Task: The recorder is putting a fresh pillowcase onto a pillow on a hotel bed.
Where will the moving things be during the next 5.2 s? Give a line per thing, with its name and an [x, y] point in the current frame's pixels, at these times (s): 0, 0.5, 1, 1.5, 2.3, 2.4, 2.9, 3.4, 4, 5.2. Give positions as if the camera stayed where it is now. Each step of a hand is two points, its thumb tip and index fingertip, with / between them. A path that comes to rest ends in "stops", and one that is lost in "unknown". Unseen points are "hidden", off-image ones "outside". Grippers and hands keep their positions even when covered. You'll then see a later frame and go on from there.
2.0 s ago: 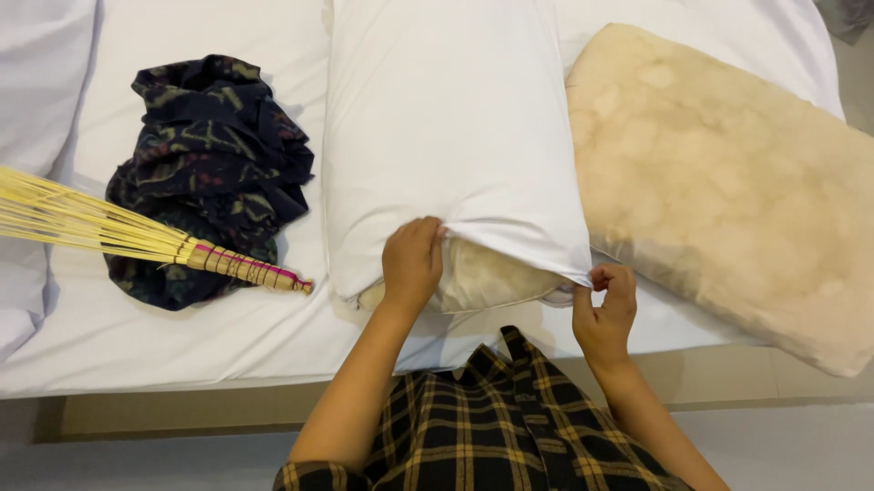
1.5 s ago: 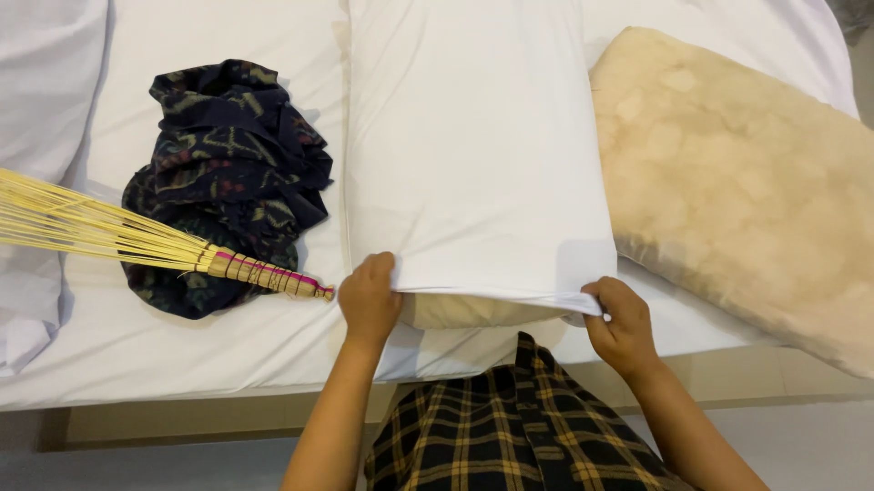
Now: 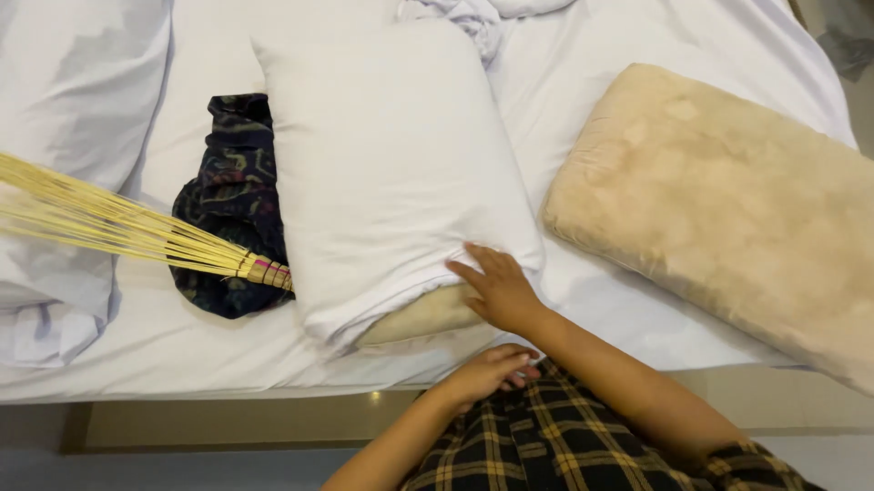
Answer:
pillow in white pillowcase: [393, 177] [407, 158] [408, 171] [407, 169] [380, 146] [407, 147] [558, 138] [616, 139] [602, 138] [525, 163]
left hand: [525, 354]/[533, 352] [349, 291]/[358, 279] [366, 338]/[375, 332] [308, 336]/[323, 326] [201, 205]/[238, 157] [269, 159]/[316, 118] [720, 312]/[648, 282] [501, 311]/[501, 297] [508, 263]/[494, 222] [376, 301]/[387, 272]
right hand: [470, 303]/[450, 265] [520, 256]/[504, 258] [534, 322]/[517, 317] [547, 291]/[533, 293] [531, 250]/[505, 258] [492, 291]/[478, 310] [571, 341]/[582, 329] [553, 321]/[544, 320] [705, 234]/[742, 204] [632, 298]/[633, 273]

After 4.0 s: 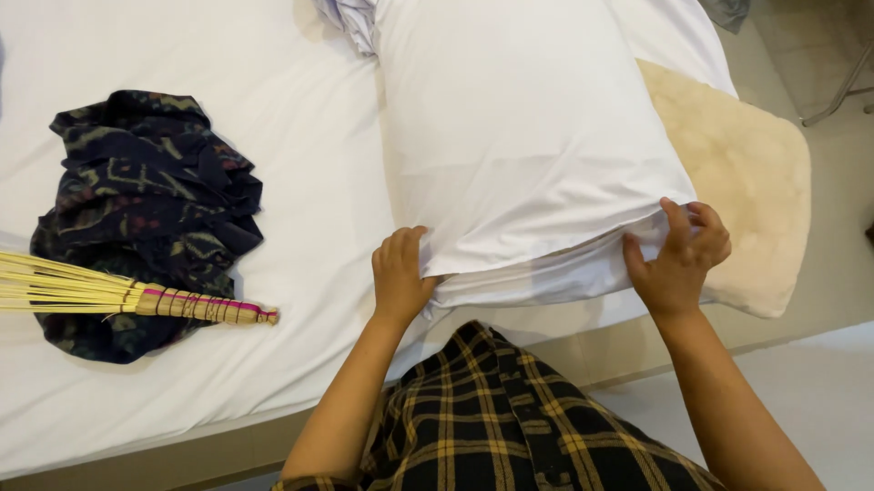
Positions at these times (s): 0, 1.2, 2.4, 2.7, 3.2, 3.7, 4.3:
pillow in white pillowcase: [526, 136] [448, 169] [377, 194] [362, 200] [372, 201] [374, 251] [362, 213]
left hand: [444, 272]/[424, 231] [288, 351]/[298, 317] [256, 440]/[254, 433] [236, 413]/[230, 375] [317, 404]/[312, 419] [362, 436]/[365, 428] [388, 241]/[362, 203]
right hand: [630, 230]/[662, 200] [569, 293]/[568, 267] [557, 374]/[540, 360] [543, 344]/[546, 336] [516, 349]/[527, 367] [535, 407]/[530, 403] [399, 244]/[392, 208]

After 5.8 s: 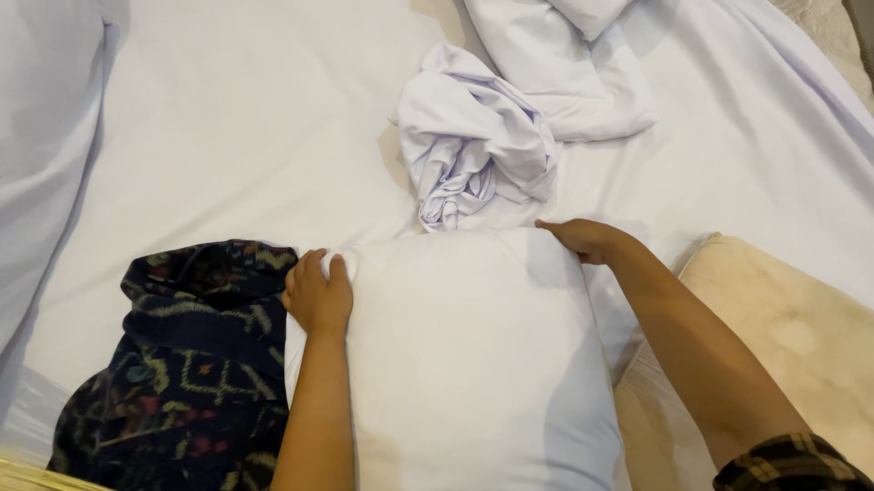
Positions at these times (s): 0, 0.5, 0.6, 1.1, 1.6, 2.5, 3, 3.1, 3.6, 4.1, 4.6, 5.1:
pillow in white pillowcase: [457, 409] [464, 407] [470, 410] [467, 445] [452, 442] [471, 421] [468, 396] [473, 392] [509, 405] [510, 428] [220, 245] outside
left hand: [338, 257]/[328, 253] [354, 259]/[330, 246] [394, 275]/[362, 249] [455, 464]/[411, 391] outside outside outside outside outside outside outside outside
right hand: [537, 222]/[550, 244] [531, 211]/[544, 229] [532, 208]/[543, 203] [482, 475]/[503, 394] outside outside outside outside outside outside [402, 480]/[424, 423] [236, 450]/[255, 382]

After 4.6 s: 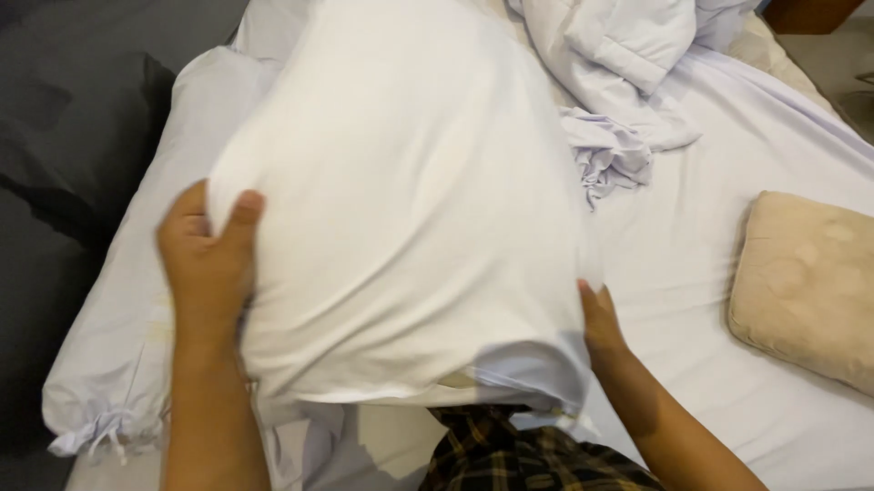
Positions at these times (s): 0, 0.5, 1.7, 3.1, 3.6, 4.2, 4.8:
pillow in white pillowcase: [410, 218] [206, 216] [324, 206] stops
empty white pillowcase: [608, 150] [608, 150] [608, 150] [544, 152] [654, 184] [756, 301] [765, 324]
left hand: [255, 200]/[240, 184] [274, 326]/[221, 290] [516, 348]/[497, 330] [562, 216]/[560, 215] [626, 302]/[620, 297] [858, 391]/[840, 409] [579, 304]/[595, 279]
right hand: [583, 285]/[577, 278] [433, 353]/[433, 313] [677, 407]/[679, 374] [724, 365]/[767, 309] [736, 334]/[772, 297] [771, 351]/[766, 335] outside

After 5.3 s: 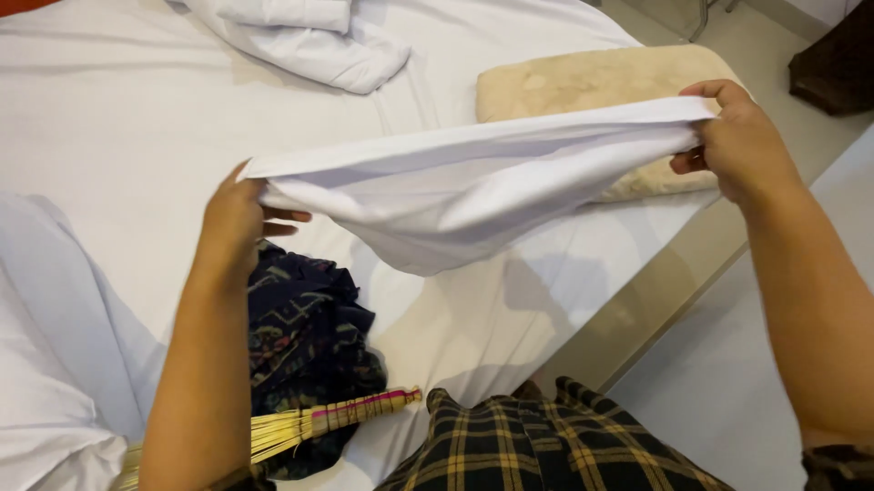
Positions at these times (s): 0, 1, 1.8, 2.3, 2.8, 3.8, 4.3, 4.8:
empty white pillowcase: [471, 184] [559, 217] [500, 242] [545, 200] [597, 55] outside [462, 166] [470, 146]
left hand: [258, 177]/[272, 156] [377, 137]/[394, 122] [352, 317]/[360, 310] [433, 267]/[436, 263] [383, 240]/[380, 224] unknown
right hand: [701, 126]/[685, 96] [774, 221]/[741, 204] [633, 274]/[635, 266] [593, 237]/[591, 233] [610, 148]/[591, 137] [609, 84]/[603, 58] [578, 231]/[563, 224] [572, 184]/[569, 184]

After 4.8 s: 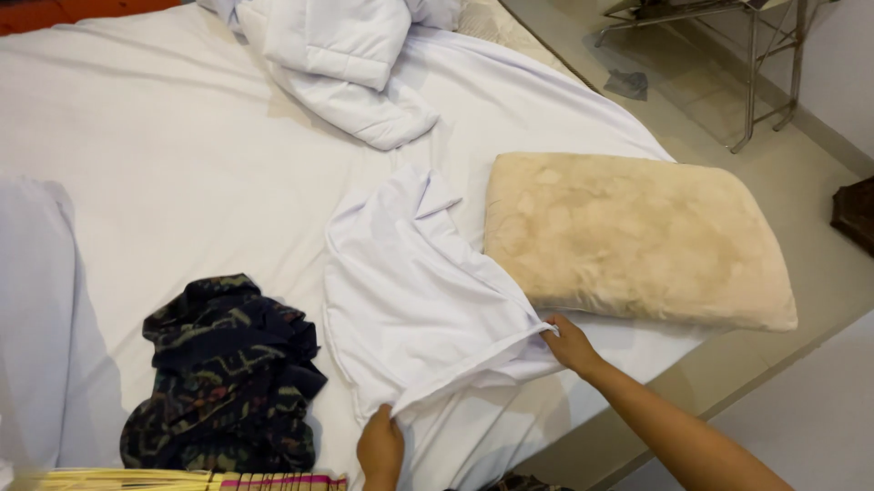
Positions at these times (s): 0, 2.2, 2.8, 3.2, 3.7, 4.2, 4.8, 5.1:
stained beige pillow: [635, 239] [655, 365] [594, 338] [543, 375] [561, 362] [520, 388] [529, 397] [515, 397]
empty white pillowcase: [417, 300] [387, 321] [368, 309] [357, 300] [370, 321] [353, 316] [373, 312] [353, 318]
left hand: [392, 423]/[389, 409] [374, 338]/[376, 372] [366, 357]/[375, 350] [347, 385]/[351, 374] [406, 476]/[398, 444] [307, 467]/[306, 456] [352, 466]/[367, 453] [347, 465]/[358, 447]
right hand: [543, 331]/[542, 327] [753, 331]/[737, 304] [645, 318]/[615, 285] [537, 441]/[507, 395] [537, 382]/[525, 354] [512, 454]/[480, 398] outside [446, 482]/[406, 461]

